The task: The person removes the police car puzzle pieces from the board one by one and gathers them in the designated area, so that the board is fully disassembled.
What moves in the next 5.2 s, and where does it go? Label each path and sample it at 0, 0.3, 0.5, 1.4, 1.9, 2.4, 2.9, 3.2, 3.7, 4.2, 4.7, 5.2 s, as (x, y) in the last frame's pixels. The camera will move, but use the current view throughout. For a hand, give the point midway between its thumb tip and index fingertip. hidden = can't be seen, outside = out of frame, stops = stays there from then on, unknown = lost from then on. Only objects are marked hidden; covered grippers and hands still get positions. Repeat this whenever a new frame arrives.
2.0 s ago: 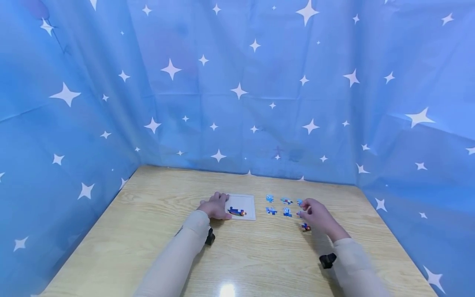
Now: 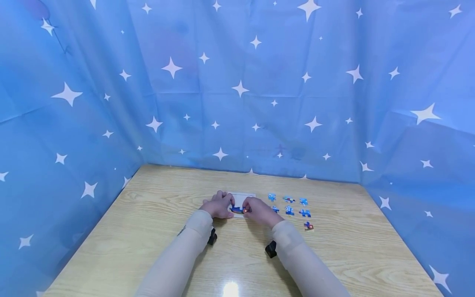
dark blue puzzle piece with red and yellow: (242, 210) (242, 211) (242, 211) (242, 211) (248, 211) (258, 212) (273, 212) (278, 215) (288, 222) (290, 224) stops
right hand: (249, 212) (249, 212) (249, 212) (249, 212) (256, 212) (268, 213) (283, 215) (289, 219) (297, 225) (300, 227) (283, 215) (249, 208)

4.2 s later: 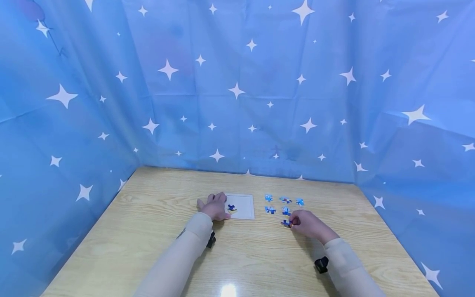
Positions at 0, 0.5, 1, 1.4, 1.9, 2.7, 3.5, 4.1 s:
dark blue puzzle piece with yellow edge: (232, 208) (232, 208) (232, 208) (232, 207) (232, 208) (244, 205) (268, 207) (274, 218)
right hand: (297, 227) (280, 215) (246, 209) (238, 210) (239, 211) (249, 208) (273, 210) (280, 221)

